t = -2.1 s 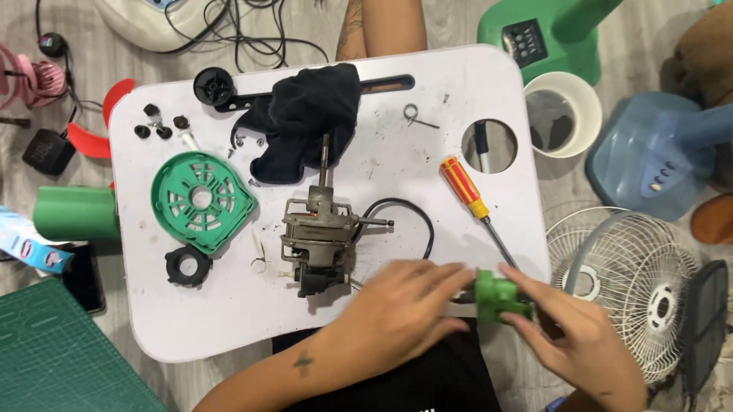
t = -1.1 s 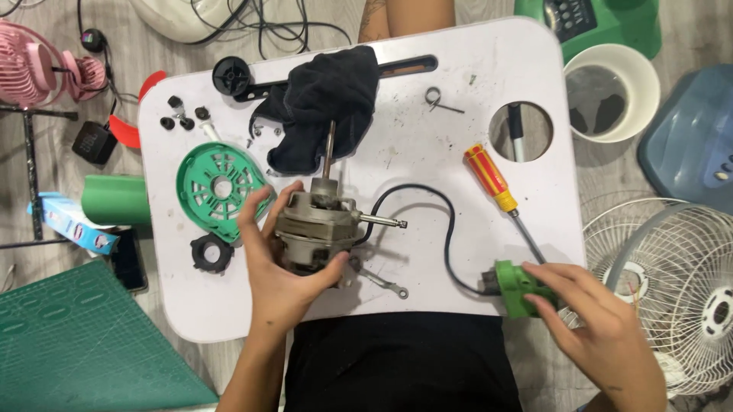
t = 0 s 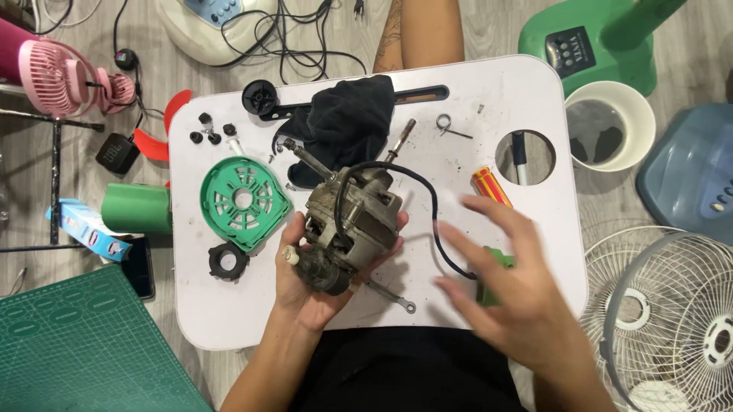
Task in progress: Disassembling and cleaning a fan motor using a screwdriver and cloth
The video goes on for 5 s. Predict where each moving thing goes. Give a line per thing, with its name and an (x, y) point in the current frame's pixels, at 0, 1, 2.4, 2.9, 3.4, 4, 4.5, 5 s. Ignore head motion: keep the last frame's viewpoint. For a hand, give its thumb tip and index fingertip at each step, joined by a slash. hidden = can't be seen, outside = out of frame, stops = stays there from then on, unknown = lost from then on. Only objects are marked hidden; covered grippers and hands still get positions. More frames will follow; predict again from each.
metal fan motor with shaft: (350, 223) (349, 228) (374, 218) (382, 223) (387, 241) (358, 242) (392, 227) (403, 212)
green plastic fan joint with black cable: (495, 275) (495, 275) (494, 292) (512, 286) (504, 301) (514, 312) (525, 299) (525, 299)
left hand: (301, 213)/(364, 184) (291, 204)/(381, 205) (340, 200)/(389, 191) (350, 209)/(395, 190) (365, 219)/(398, 217) (360, 219)/(364, 224) (352, 228)/(371, 186) (383, 250)/(375, 210)
right hand: (433, 287)/(435, 228) (396, 262)/(373, 165) (459, 166)/(437, 148) (481, 148)/(466, 130) (433, 222)/(413, 184) (415, 242)/(417, 234) (428, 245)/(433, 185) (459, 231)/(452, 175)

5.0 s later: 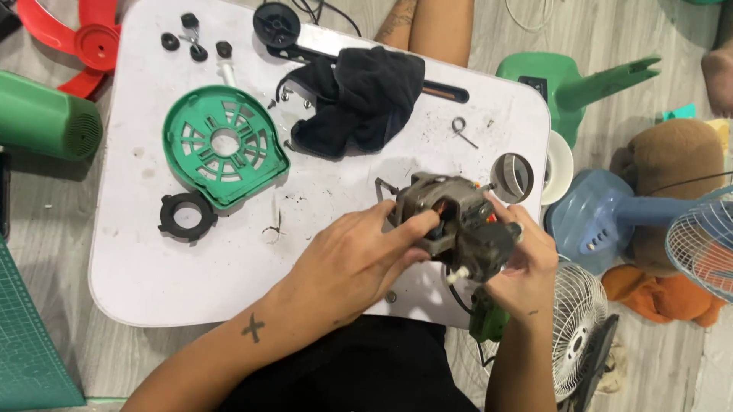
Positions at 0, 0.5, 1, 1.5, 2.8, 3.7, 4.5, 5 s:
metal fan motor with shaft: (449, 221) (457, 191) (454, 185) (435, 177) (427, 211) (441, 187) (344, 179) (336, 167)
green plastic fan joint with black cable: (488, 317) (488, 317) (488, 317) (488, 317) (485, 356) (465, 308) (524, 342) (539, 378)
left hand: (422, 258)/(436, 214) (425, 207)/(437, 157) (416, 195)/(431, 164) (435, 243)/(427, 133) (424, 249)/(436, 170) (451, 243)/(454, 128) (361, 224)/(330, 131) (349, 211)/(321, 123)
right hand: (466, 249)/(483, 194) (459, 237)/(479, 214) (453, 236)/(477, 201) (446, 213)/(470, 195) (460, 262)/(476, 308) (491, 339)/(493, 362) (695, 377)/(662, 409) outside

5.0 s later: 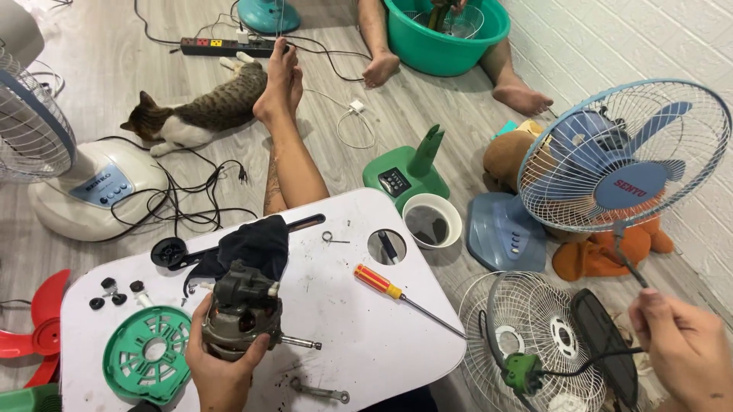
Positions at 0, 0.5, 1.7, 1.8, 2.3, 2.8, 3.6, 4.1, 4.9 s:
metal fan motor with shaft: (242, 317) (237, 322) (243, 322) (239, 318) (255, 298) (288, 316) (291, 312) (278, 314) (278, 314)
green plastic fan joint with black cable: (522, 372) (521, 346) (520, 266) (516, 265) (510, 262) stops
red and yellow screwdriver: (388, 290) (388, 290) (388, 290) (388, 290) (388, 290) (371, 296) (369, 300) (335, 290) (335, 290)
black cleaning cloth: (247, 246) (247, 246) (247, 246) (247, 246) (247, 246) (247, 246) (247, 246) (206, 273) (188, 247)
left hand: (267, 341)/(217, 295) (256, 346)/(215, 303) (258, 351)/(222, 304) (252, 344)/(217, 300) (288, 326)/(238, 267) (310, 343)/(278, 286) (309, 349)/(284, 283) (252, 309)/(251, 276) (152, 290)/(189, 242)
right hand: (648, 294)/(632, 330) (704, 252)/(669, 290) (581, 262)/(586, 263) (585, 280)/(590, 279) (456, 285)/(453, 266) (376, 313)/(362, 279) (374, 309)/(368, 285) (238, 262)/(195, 240) (204, 266)/(173, 240)

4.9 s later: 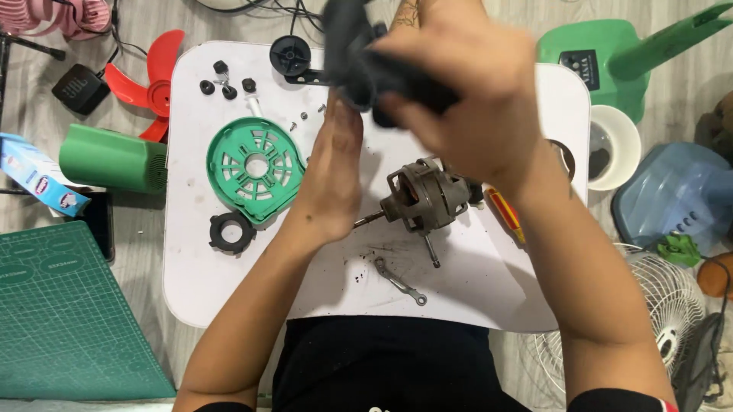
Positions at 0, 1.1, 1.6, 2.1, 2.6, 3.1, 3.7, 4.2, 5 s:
metal fan motor with shaft: (426, 197) (453, 190) (448, 186) (433, 194) (440, 186) (442, 188) (443, 179) (443, 184) (443, 188)
black cleaning cloth: (372, 66) (504, 232) (514, 244) (498, 222) (497, 209) (485, 235) (491, 208) (541, 251) (495, 210)
left hand: (339, 110)/(374, 60) (420, 187)/(430, 165) (415, 184)/(423, 158) (428, 227)/(428, 156) (428, 221)/(426, 157) (433, 224)/(427, 157) (432, 217)/(429, 144) (429, 215)/(415, 138) (433, 222)/(438, 155)
right hand: (387, 102)/(377, 47) (534, 250)/(544, 236) (586, 261)/(562, 276) (475, 212)/(473, 196) (469, 238)/(447, 191) (514, 236)/(508, 190) (435, 217)/(416, 200) (648, 275)/(637, 250) (471, 258)/(464, 228)

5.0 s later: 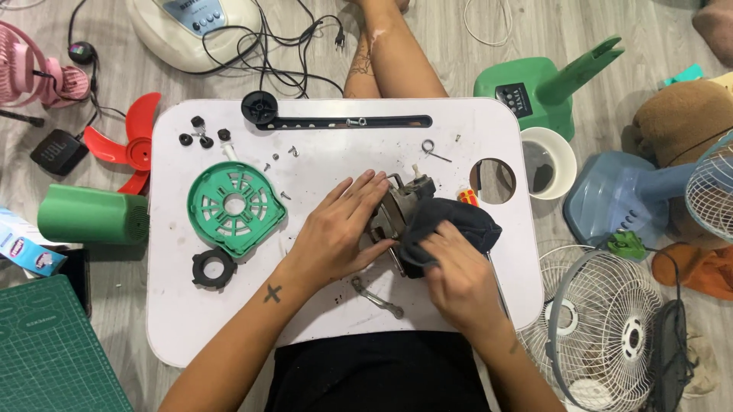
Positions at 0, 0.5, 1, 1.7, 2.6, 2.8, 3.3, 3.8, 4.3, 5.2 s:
metal fan motor with shaft: (397, 209) (397, 215) (398, 212) (390, 209) (380, 212) (382, 210) (381, 205) (370, 190) (364, 194) (379, 204)
black cleaning cloth: (451, 228) (454, 229) (454, 236) (493, 254) (500, 218) (495, 235) (476, 241) (442, 219) (445, 245) (443, 249)
left hand: (393, 242)/(388, 181) (392, 246)/(395, 184) (389, 244)/(390, 181) (397, 243)/(380, 177) (364, 210)/(382, 207) (364, 213)/(381, 204) (367, 210)/(381, 191) (354, 193)/(367, 186) (347, 185)/(351, 185) (391, 224)/(368, 176)
right hand: (428, 269)/(421, 244) (404, 253)/(407, 208) (424, 290)/(425, 256) (556, 265)/(527, 238) (509, 253)/(491, 265) (483, 257)/(493, 264) (465, 261)/(470, 263) (398, 231)/(370, 206) (464, 244)/(452, 211) (487, 229)/(459, 214)

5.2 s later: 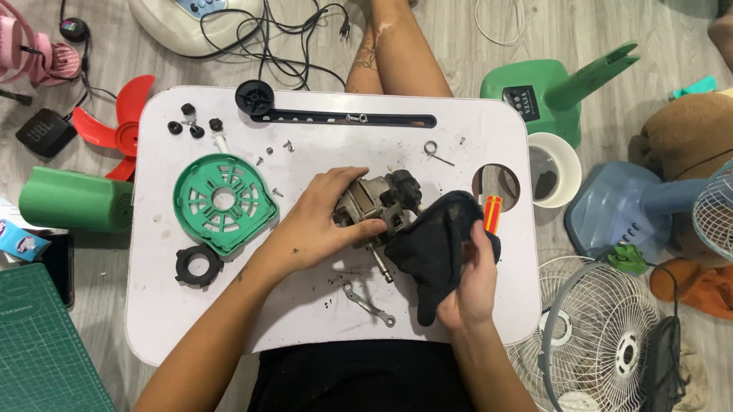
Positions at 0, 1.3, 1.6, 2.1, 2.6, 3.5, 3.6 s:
metal fan motor with shaft: (374, 204) (357, 180) (357, 179) (360, 172) (358, 179) (361, 188) (361, 188)
black cleaning cloth: (438, 252) (432, 238) (440, 238) (429, 232) (417, 235) (460, 265) (463, 261)
left hand: (386, 226)/(365, 173) (370, 223)/(353, 148) (365, 215)/(343, 145) (357, 221)/(345, 145) (345, 215)/(343, 147) (333, 244)/(322, 202) (334, 237)/(322, 199)
right hand: (483, 234)/(456, 217) (387, 229)/(388, 179) (490, 213)/(466, 198) (373, 240)/(359, 195) (373, 266)/(358, 222) (467, 244)/(460, 245) (461, 255)/(453, 258)

